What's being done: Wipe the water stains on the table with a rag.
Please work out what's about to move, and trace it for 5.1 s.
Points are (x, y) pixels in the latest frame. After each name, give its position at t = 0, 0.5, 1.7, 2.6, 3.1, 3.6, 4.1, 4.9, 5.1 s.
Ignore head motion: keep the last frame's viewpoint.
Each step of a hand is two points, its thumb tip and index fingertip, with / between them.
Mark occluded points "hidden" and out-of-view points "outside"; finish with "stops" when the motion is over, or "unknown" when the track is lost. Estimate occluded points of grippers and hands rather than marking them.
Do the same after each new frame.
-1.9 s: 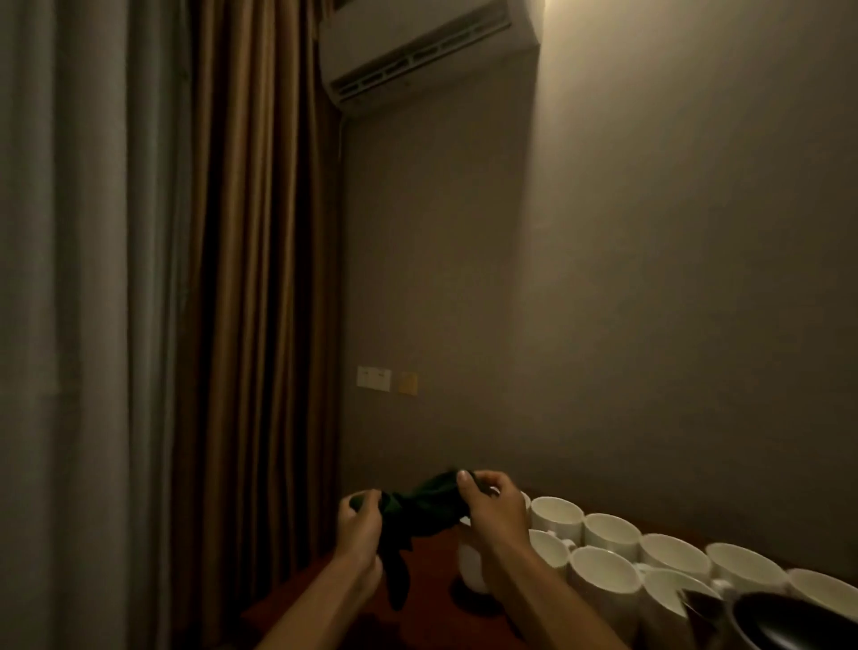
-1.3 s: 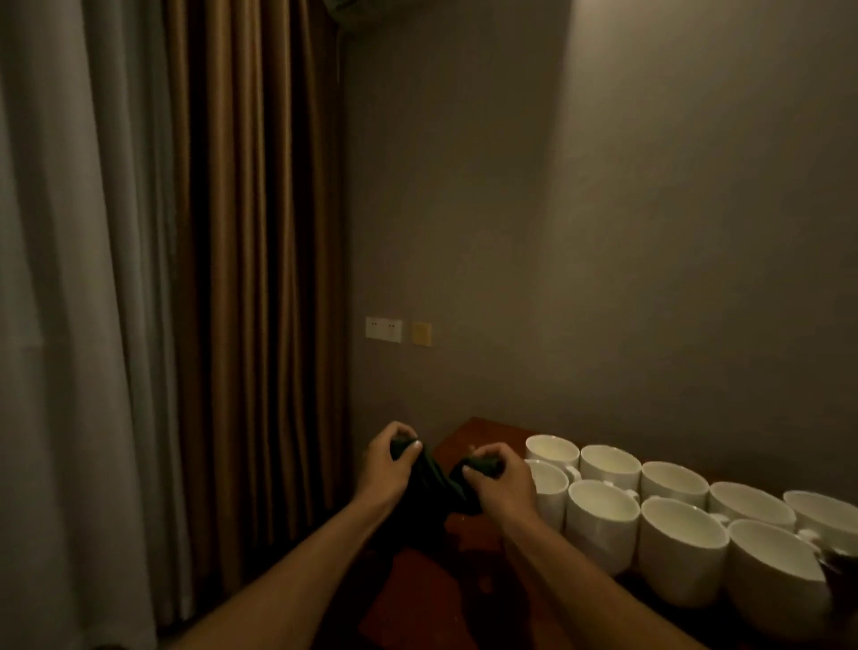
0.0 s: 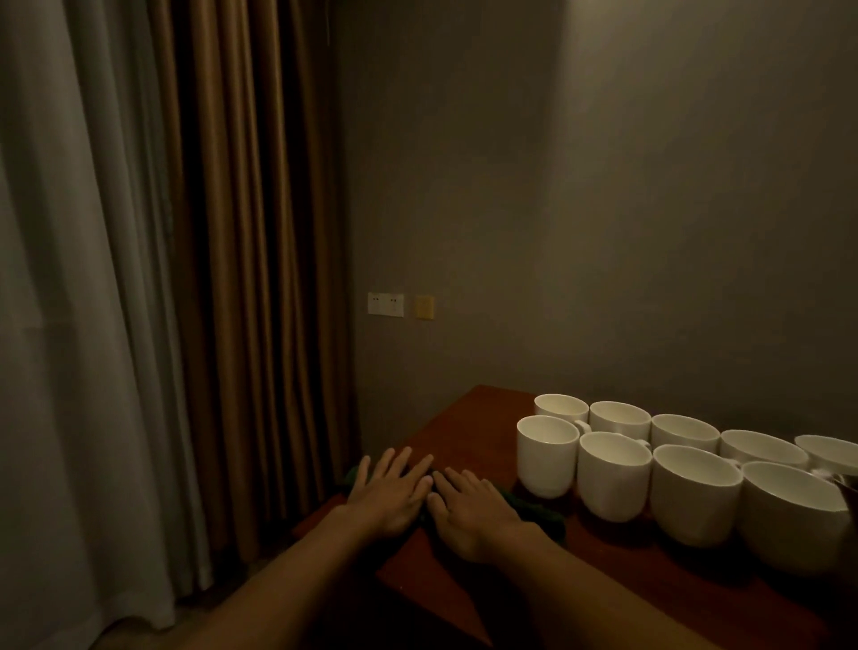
green rag: (449, 499) (468, 485) (481, 432) (502, 423) (515, 419) (528, 423) (559, 426) (624, 439) (633, 440)
left hand: (427, 478)/(427, 450) (440, 455)/(443, 434) (476, 408)/(465, 384) (505, 399)/(492, 387) (515, 401)/(506, 388) (535, 404)/(534, 390) (569, 408)/(576, 396) (644, 427)/(667, 413) (654, 426)/(676, 413)
right hand: (426, 492)/(432, 465) (434, 468)/(443, 445) (467, 411)/(489, 401) (496, 401)/(519, 395) (505, 402)/(530, 399) (521, 402)/(550, 400) (553, 405)/(584, 406) (615, 416)/(654, 426) (626, 416)/(666, 425)

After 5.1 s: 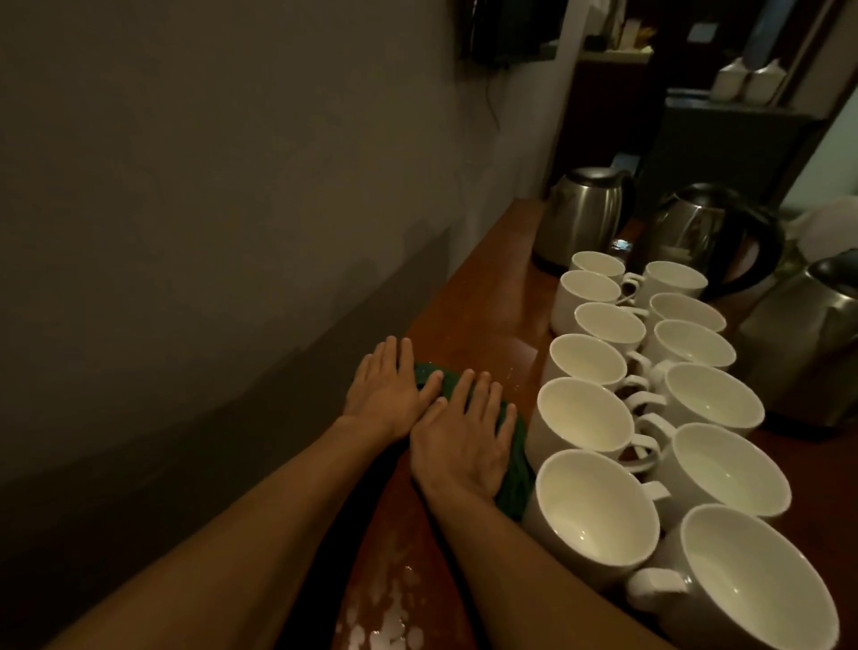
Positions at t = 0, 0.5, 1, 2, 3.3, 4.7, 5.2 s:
green rag: (445, 409) (463, 373) (482, 330) (507, 264) (512, 235) (506, 270) (502, 276)
left hand: (440, 372)/(405, 334) (459, 338)/(432, 305) (478, 300)/(455, 273) (495, 243)/(480, 226) (502, 222)/(496, 223) (502, 271)/(505, 258) (493, 282)/(501, 266)
right hand: (438, 393)/(474, 362) (459, 354)/(491, 333) (478, 311)/(506, 295) (496, 240)/(512, 233) (506, 221)/(520, 212) (505, 279)/(532, 270) (496, 286)/(529, 278)

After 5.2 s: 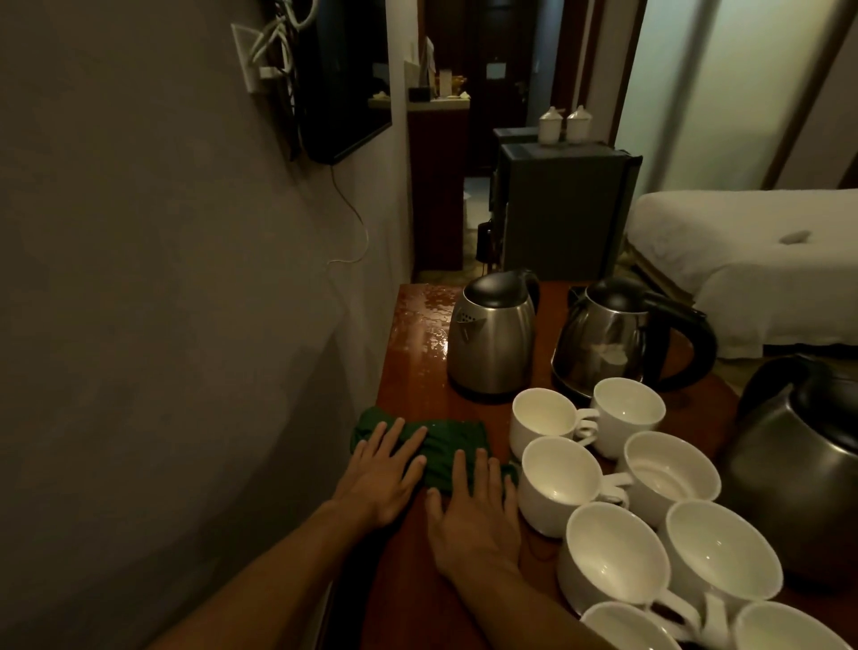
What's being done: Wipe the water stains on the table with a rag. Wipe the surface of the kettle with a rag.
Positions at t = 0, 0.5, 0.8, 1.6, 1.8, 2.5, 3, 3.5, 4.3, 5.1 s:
green rag: (432, 446) (444, 443) (455, 425) (442, 427) (434, 448) (428, 551) (360, 575) hidden hidden hidden
left hand: (421, 455)/(423, 421) (436, 451)/(445, 417) (446, 432)/(454, 404) (432, 435)/(442, 407) (420, 461)/(431, 428) (398, 547)/(407, 517) (370, 420)/(353, 463) unknown
right hand: (433, 478)/(466, 441) (435, 468)/(478, 441) (446, 441)/(487, 422) (433, 447)/(469, 426) (422, 471)/(460, 448) (422, 600)/(444, 557) (412, 606)/(473, 524) unknown

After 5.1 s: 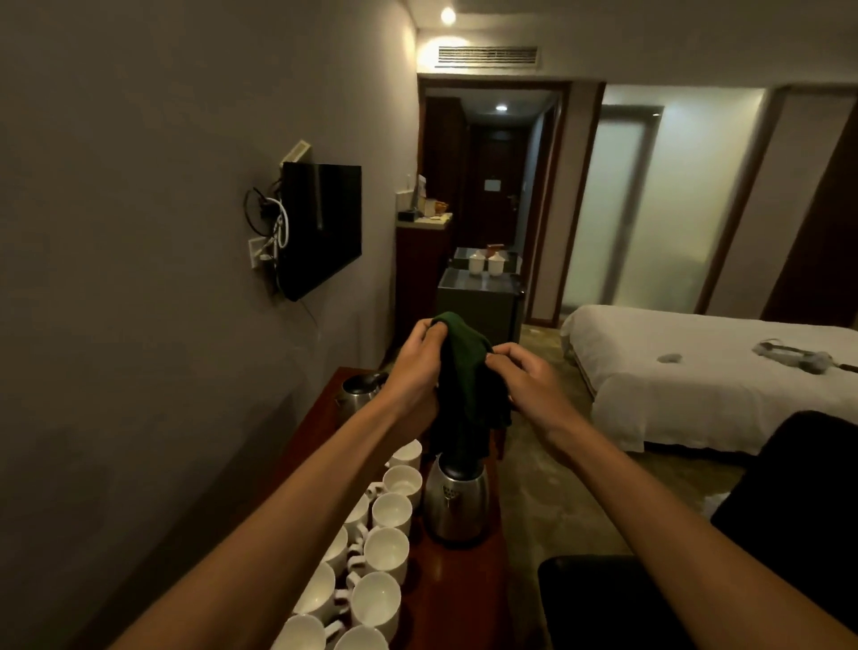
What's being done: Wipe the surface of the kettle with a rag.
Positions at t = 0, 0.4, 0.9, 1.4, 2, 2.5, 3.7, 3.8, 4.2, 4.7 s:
green rag: (466, 382) (543, 354) (570, 336) (515, 320) (471, 300) (433, 336) (479, 447) (482, 439) (475, 429) (498, 412)
steel kettle with black handle: (457, 500) (457, 500) (457, 500) (457, 500) (457, 500) (457, 500) (447, 499) (445, 500) (453, 500) (464, 456)
left hand: (442, 326)/(458, 328) (510, 305)/(522, 308) (543, 292)/(542, 300) (490, 285)/(510, 290) (449, 272)/(451, 282) (410, 318)/(408, 316) (487, 425)/(464, 430) (488, 419)/(469, 422) (485, 407)/(458, 417) (485, 394)/(508, 396)
right hand: (484, 353)/(475, 364) (558, 314)/(538, 330) (584, 309)/(559, 313) (516, 321)/(501, 303) (473, 293)/(468, 283) (458, 327)/(444, 322) (485, 446)/(466, 450) (481, 444)/(465, 453) (481, 446)/(490, 452) (503, 411)/(501, 421)

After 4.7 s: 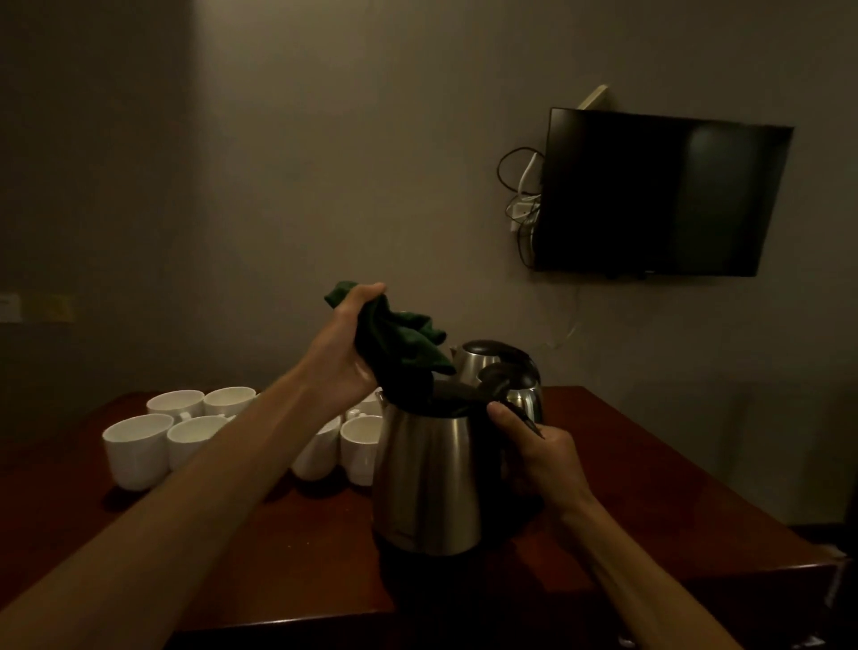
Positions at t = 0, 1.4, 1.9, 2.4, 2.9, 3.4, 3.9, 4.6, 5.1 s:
green rag: (395, 342) (480, 389) (518, 382) (518, 382) (513, 375) (462, 344) (452, 345) (455, 344) (454, 329)
steel kettle with black handle: (434, 469) (600, 430) (597, 441) (589, 439) (595, 431) stops
steel kettle with black handle: (485, 362) (485, 362) (485, 362) (485, 362) (485, 362) (485, 362) (488, 385) (502, 382) (520, 379)
left hand: (389, 292)/(413, 312) (478, 341)/(489, 347) (523, 338)/(525, 338) (519, 338)/(522, 337) (514, 328)/(515, 328) (464, 301)/(467, 302) (448, 304)/(454, 303) (446, 304)/(453, 302) (458, 297)/(457, 300)
right hand: (490, 410)/(501, 448) (637, 378)/(640, 416) (640, 387)/(637, 424) (623, 392)/(624, 427) (611, 342)/(632, 353) (503, 323)/(524, 340) (502, 366)/(514, 374) (527, 362)/(529, 358) (546, 355)/(541, 351)

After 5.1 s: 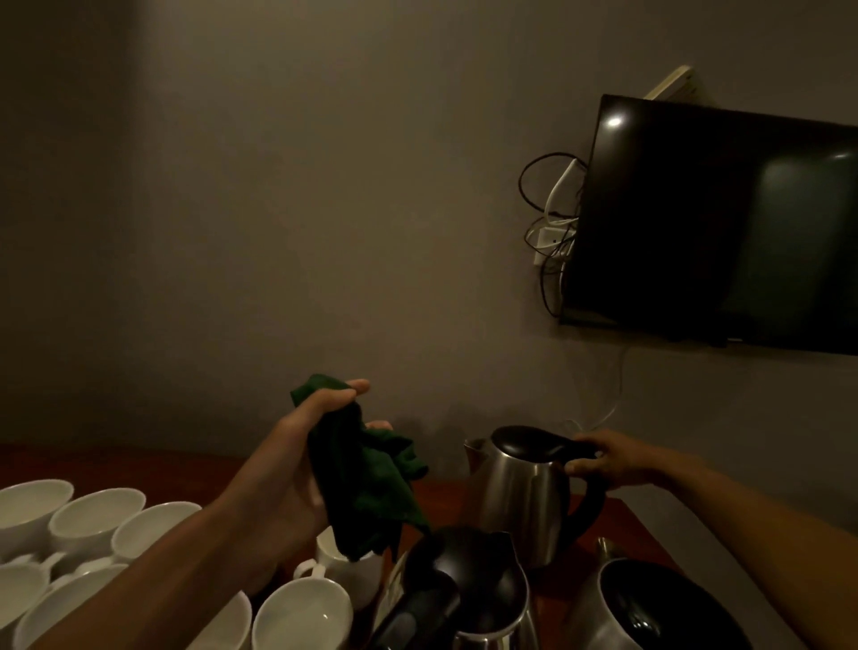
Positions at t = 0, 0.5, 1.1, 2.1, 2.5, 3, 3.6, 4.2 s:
green rag: (359, 469) (355, 475) (302, 500) (248, 576) (253, 595) (345, 598) (447, 591) (489, 588)
steel kettle with black handle: (650, 614) (650, 614) (650, 614) (650, 614) (650, 614) (650, 614) outside (624, 628)
steel kettle on power base: (459, 600) (459, 600) (459, 600) (458, 613) (471, 600) (477, 593) (483, 636) (483, 636)
left hand: (373, 405)/(386, 399) (353, 398)/(380, 379) (307, 400)/(339, 397) (253, 452)/(290, 456) (263, 474)/(291, 495) (345, 489)/(365, 485) (453, 490)/(466, 485) (505, 504)/(506, 490)
right hand: (566, 467)/(558, 459) (563, 462)/(542, 410) outside outside/(326, 649) outside/(420, 615) (439, 646)/(440, 534) outside/(640, 553) (607, 596)/(623, 500)

